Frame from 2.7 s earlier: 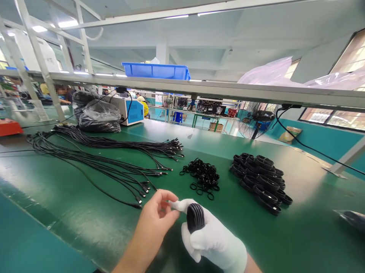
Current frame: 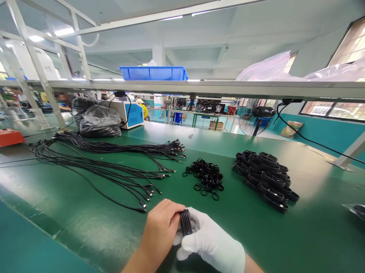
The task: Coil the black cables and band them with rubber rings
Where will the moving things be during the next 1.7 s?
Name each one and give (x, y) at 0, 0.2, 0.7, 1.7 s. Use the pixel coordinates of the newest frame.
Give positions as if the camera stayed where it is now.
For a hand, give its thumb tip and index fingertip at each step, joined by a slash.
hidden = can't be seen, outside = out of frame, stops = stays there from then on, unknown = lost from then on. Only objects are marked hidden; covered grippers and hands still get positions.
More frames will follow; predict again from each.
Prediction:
black cable: (185, 222) (187, 217) (188, 215) (183, 221)
left hand: (175, 211)/(187, 212) (176, 212)/(184, 206) (180, 225)/(183, 233) (181, 208)/(183, 202)
right hand: (181, 256)/(175, 221) (182, 242)/(176, 217) (182, 241)/(180, 217) (184, 222)/(178, 221)

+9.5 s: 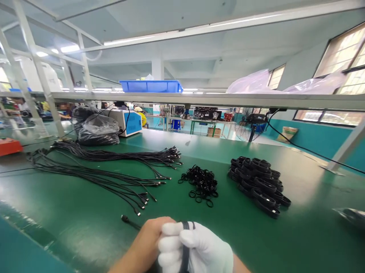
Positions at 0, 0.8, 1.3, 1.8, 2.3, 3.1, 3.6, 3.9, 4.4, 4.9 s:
black cable: (186, 246) (181, 259) (184, 257) (186, 253) (198, 238) (198, 250) (197, 251) (200, 255) (186, 262) (183, 239)
left hand: (171, 228)/(175, 237) (173, 251)/(167, 238) (172, 227)/(177, 231) (181, 239)/(179, 234) (194, 249)/(193, 233) (186, 248)/(193, 246) (183, 248)/(195, 240) (186, 248)/(201, 246) (173, 247)/(189, 252) (173, 232)/(186, 233)
right hand: (190, 240)/(182, 237) (176, 246)/(163, 250) (176, 243)/(163, 257) (187, 252)/(171, 272) (202, 258)/(191, 265) (196, 253)/(193, 249) (189, 254)/(176, 253) (195, 268)/(181, 261) (201, 239)/(187, 226) outside/(159, 236)

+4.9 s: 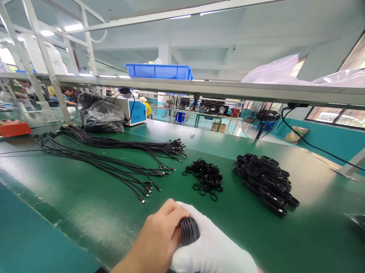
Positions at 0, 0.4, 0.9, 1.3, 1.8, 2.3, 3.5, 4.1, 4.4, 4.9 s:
black cable: (189, 231) (191, 230) (186, 232) (181, 235) (187, 233) (190, 232) (197, 221) (200, 219) (197, 221) (188, 236)
left hand: (179, 224)/(192, 225) (187, 221)/(186, 219) (175, 227)/(187, 222) (168, 227)/(183, 227) (176, 228)/(189, 216) (183, 228)/(194, 222) (175, 200)/(179, 202) (188, 244)/(194, 238) (192, 246)/(199, 238) (178, 228)/(187, 226)
right hand: (172, 269)/(164, 225) (180, 250)/(173, 250) (173, 261)/(170, 252) (170, 269)/(169, 265) (175, 266)/(171, 257) (180, 257)/(177, 257) (183, 228)/(184, 216) (186, 218)/(188, 220) (186, 228)/(185, 223) (176, 263)/(173, 258)

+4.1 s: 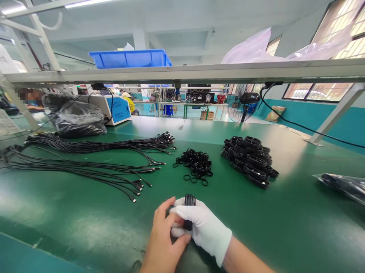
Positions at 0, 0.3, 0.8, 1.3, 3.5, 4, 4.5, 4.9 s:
black cable: (189, 209) (187, 211) (178, 227) (179, 225) (175, 224) (183, 202) (192, 214) (189, 213)
black rubber ring: hidden (170, 201) (170, 201) (170, 201) (182, 228) (174, 210) (186, 225) (181, 216)
left hand: (181, 234)/(186, 227) (184, 235)/(190, 226) (169, 222)/(177, 218) (168, 222)/(179, 217) (171, 239)/(182, 216) unknown
right hand: (174, 211)/(178, 212) (174, 221)/(174, 216) (167, 256)/(164, 252) (167, 254)/(163, 242) (165, 241)/(171, 195) (174, 232)/(171, 208) (189, 250)/(175, 213) (189, 237)/(178, 210)

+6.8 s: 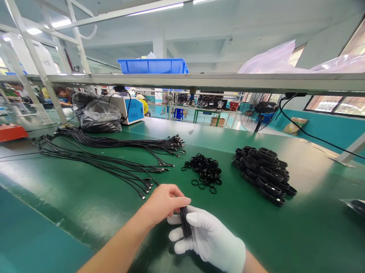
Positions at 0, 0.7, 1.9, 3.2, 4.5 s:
black cable: (185, 221) (185, 213) (182, 216) (187, 216) (183, 225)
left hand: (190, 201)/(185, 204) (190, 214)/(182, 217) (173, 208)/(183, 207) (174, 208)/(179, 206) (181, 206)/(184, 205)
right hand: (188, 215)/(175, 211) (182, 226)/(175, 211) (178, 240)/(171, 215) (191, 227)/(175, 215) (187, 202)/(170, 221)

